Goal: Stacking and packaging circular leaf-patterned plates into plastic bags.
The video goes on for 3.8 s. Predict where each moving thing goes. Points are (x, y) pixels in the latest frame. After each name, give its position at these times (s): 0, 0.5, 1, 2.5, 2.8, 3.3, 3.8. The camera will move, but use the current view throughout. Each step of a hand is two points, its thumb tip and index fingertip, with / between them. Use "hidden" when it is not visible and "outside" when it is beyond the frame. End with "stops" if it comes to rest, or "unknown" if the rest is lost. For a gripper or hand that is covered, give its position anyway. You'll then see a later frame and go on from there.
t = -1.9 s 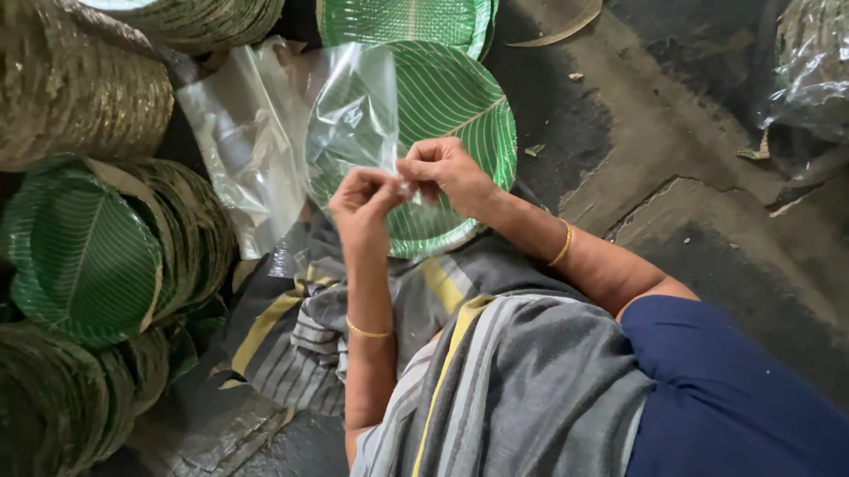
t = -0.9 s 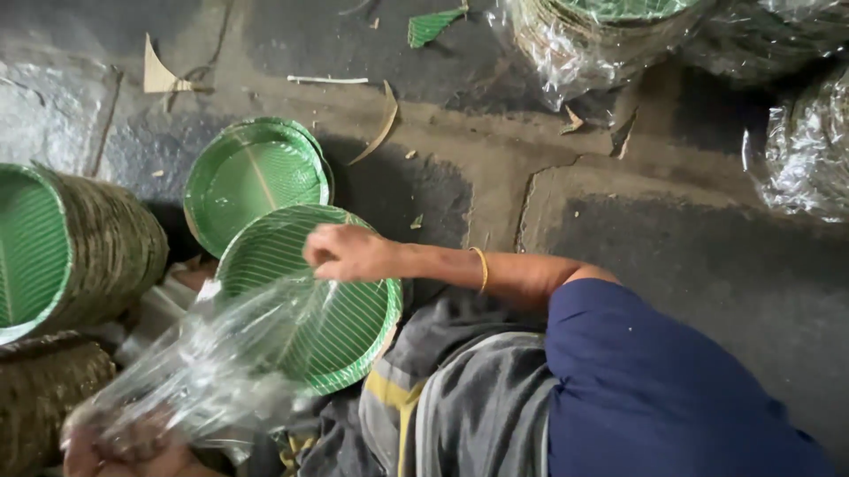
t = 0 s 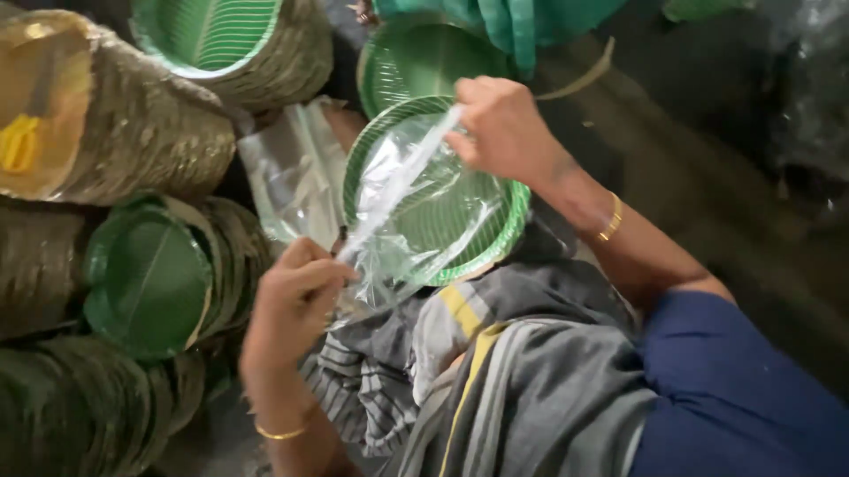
clear plastic bag: (411, 212) (422, 197) (323, 101) (420, 186) (440, 191) (405, 211) (410, 233)
stack of green leaf-patterned plates: (435, 192) (435, 192) (435, 192) (435, 192) (435, 192) (410, 226) (406, 240)
left hand: (343, 285)/(348, 269) (357, 290)/(354, 256) (253, 199)/(258, 178) (365, 256)/(356, 258) (357, 234)/(360, 233) (430, 297)/(418, 296) (465, 308)/(455, 311)
right hand: (458, 142)/(471, 132) (495, 195)/(473, 130) (452, 44)/(468, 44) (517, 147)/(512, 141) (545, 146)/(543, 143) (455, 108)/(443, 101) (461, 139)/(461, 99)

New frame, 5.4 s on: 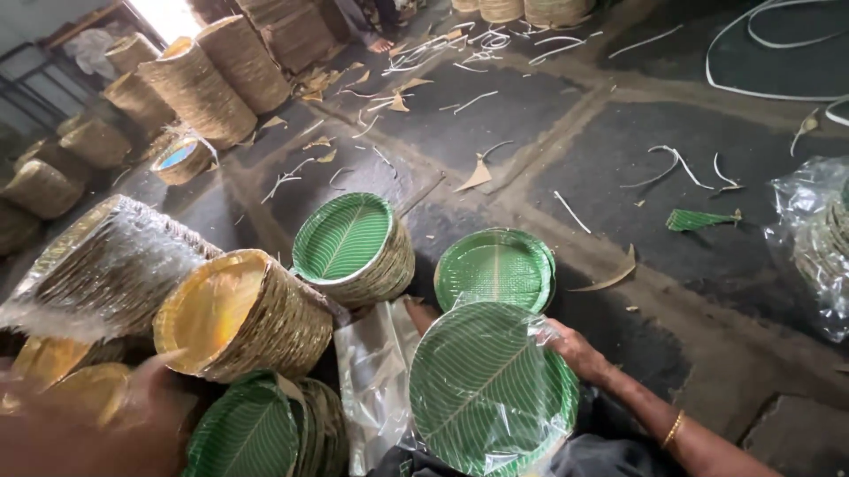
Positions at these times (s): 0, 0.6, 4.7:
left hand: (274, 335)/(175, 309) (436, 415)/(395, 406) (355, 458)/outside
right hand: (540, 335)/(531, 321) (569, 354)/(558, 348) (506, 419)/(507, 388)

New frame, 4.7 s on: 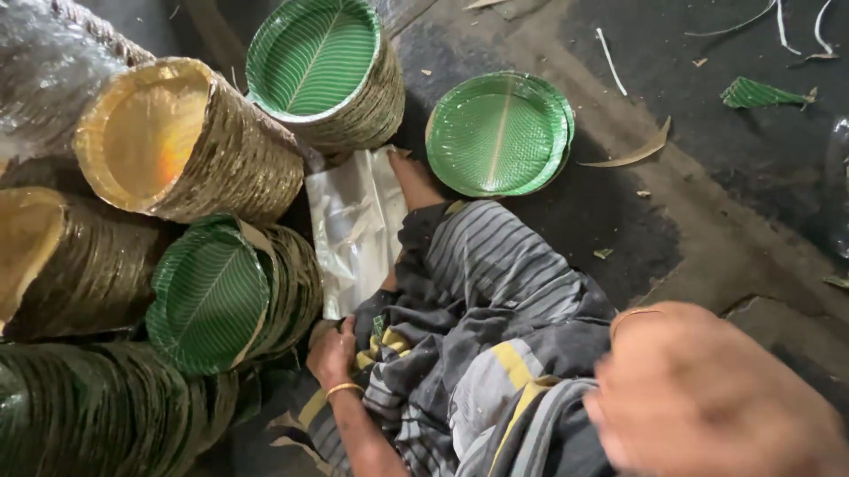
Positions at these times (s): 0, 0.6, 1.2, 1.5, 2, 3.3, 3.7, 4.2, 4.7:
stack of green leaf-patterned plates: (313, 56) (323, 41) outside (338, 84) (590, 270) (627, 208) (774, 179) (798, 206) (646, 209)
green leaf-patterned plate: (499, 134) (499, 134) (499, 134) (499, 134) (499, 134) (499, 134) (516, 135) (535, 127) (535, 131)
left hand: (348, 319)/(338, 338) (346, 150)/(336, 133) (238, 93)/(244, 106) (171, 171)/(187, 172) (406, 255)/(399, 241) (464, 265)/(467, 225) (471, 202)/(476, 192) (467, 165)/(468, 163) (504, 209)/(508, 207)
right hand: (583, 407)/(586, 361) (474, 325)/(465, 294) (474, 312)/(467, 290) (477, 278)/(469, 264) (517, 246)/(455, 196) (609, 284)/(590, 248) (783, 248)/(787, 217) (805, 274)/(802, 233) (667, 249)/(661, 206)

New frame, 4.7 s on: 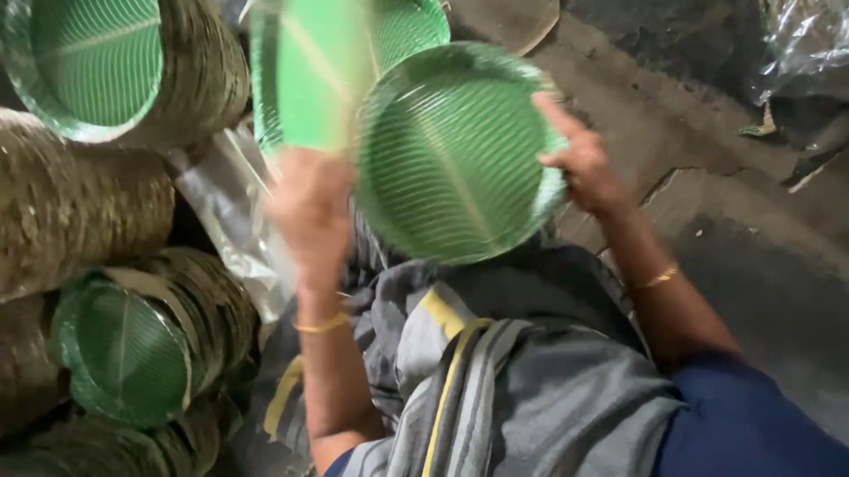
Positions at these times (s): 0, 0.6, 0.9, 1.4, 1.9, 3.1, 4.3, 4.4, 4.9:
stack of green leaf-patterned plates: (460, 152) (373, 187) (390, 186) (355, 161) (340, 238) (339, 238) (343, 247) (340, 247) (350, 247)
green leaf-patterned plate: (312, 73) (368, 187) hidden hidden hidden hidden hidden hidden hidden
bunch of green leaf-patterned plates: (86, 50) hidden hidden hidden (73, 27) (81, 17) (65, 40) (24, 33) (68, 162)
left hand: (339, 170)/(341, 167) (406, 228)/(376, 195) (444, 173)/(387, 139) (212, 214)/(217, 206) (167, 82)/(141, 66) (163, 93)/(159, 87) (128, 86)/(117, 67) (45, 88)/outside outside
right hand: (553, 153)/(541, 100) (444, 168)/(419, 101) (440, 160)/(422, 149) (425, 184)/(407, 161) (416, 225)/(387, 210) (411, 229)/(392, 216) (416, 235)/(396, 223) (413, 235)/(394, 223) (424, 234)/(398, 218)

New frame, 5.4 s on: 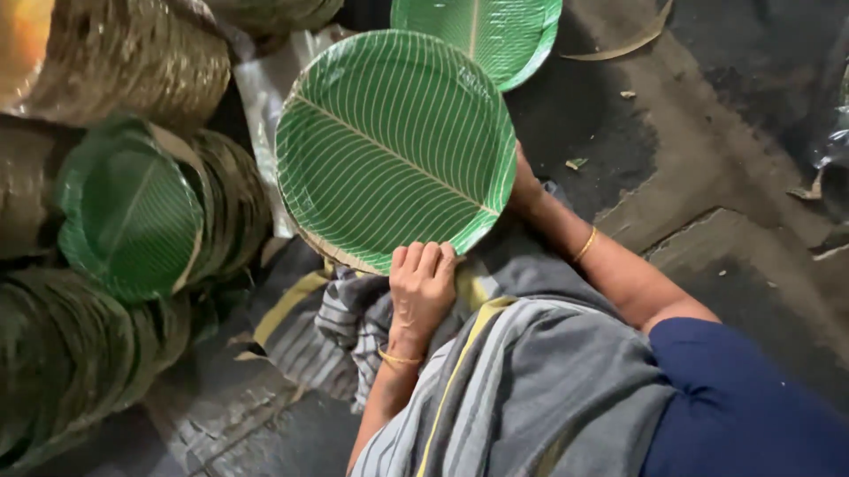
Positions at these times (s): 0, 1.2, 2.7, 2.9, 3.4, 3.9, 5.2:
stack of green leaf-patterned plates: (414, 172) (420, 140) (462, 110) (397, 176) (366, 181) (369, 175) (367, 169)
bunch of green leaf-patterned plates: (395, 148) (203, 239) (290, 244) (308, 194) (332, 211) (315, 231) (343, 204)
left hand: (455, 257)/(448, 244) (257, 322)/(252, 318) (323, 310)/(320, 306) (352, 282)/(339, 284) (367, 248)/(359, 245) (281, 292)/(275, 275) (379, 246)/(372, 251)
right hand: (498, 143)/(473, 147) (522, 114)/(498, 110) (511, 117)/(500, 79) (425, 188)/(414, 161) (375, 239)/(366, 198) (379, 265)/(373, 195) (385, 275)/(378, 205)

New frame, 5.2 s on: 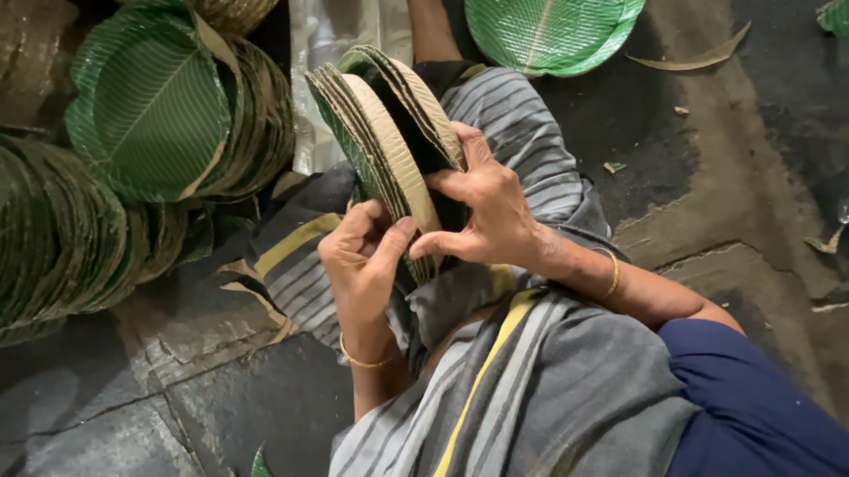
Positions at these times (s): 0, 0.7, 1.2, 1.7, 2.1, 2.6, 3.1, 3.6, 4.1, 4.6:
stack of green leaf-patterned plates: (414, 133) (409, 138) (409, 140) (537, 116) (536, 119) (520, 155) (551, 143) (542, 146) stops
bunch of green leaf-patterned plates: (378, 166) (375, 170) (355, 187) (410, 79) (526, 131) hidden hidden hidden hidden hidden
clear plastic bag: hidden hidden hidden (351, 55) (351, 55) (351, 55) (351, 55) (351, 55) (334, 42) outside
left hand: (406, 219)/(398, 223) (401, 226)/(393, 223) (388, 253)/(350, 205) (401, 247)/(403, 215) (438, 141)/(406, 102) (445, 169)/(435, 153) (405, 140)/(412, 141) (398, 99)/(399, 94) (374, 83)/(372, 77) (272, 63)/(275, 57)
right hand: (412, 253)/(416, 175) (422, 240)/(426, 189) (412, 233)/(416, 177) (609, 121)/(634, 35) (623, 99)/(627, 61) (597, 151)/(617, 132) (471, 177)/(500, 93) (467, 178)/(495, 99) stops

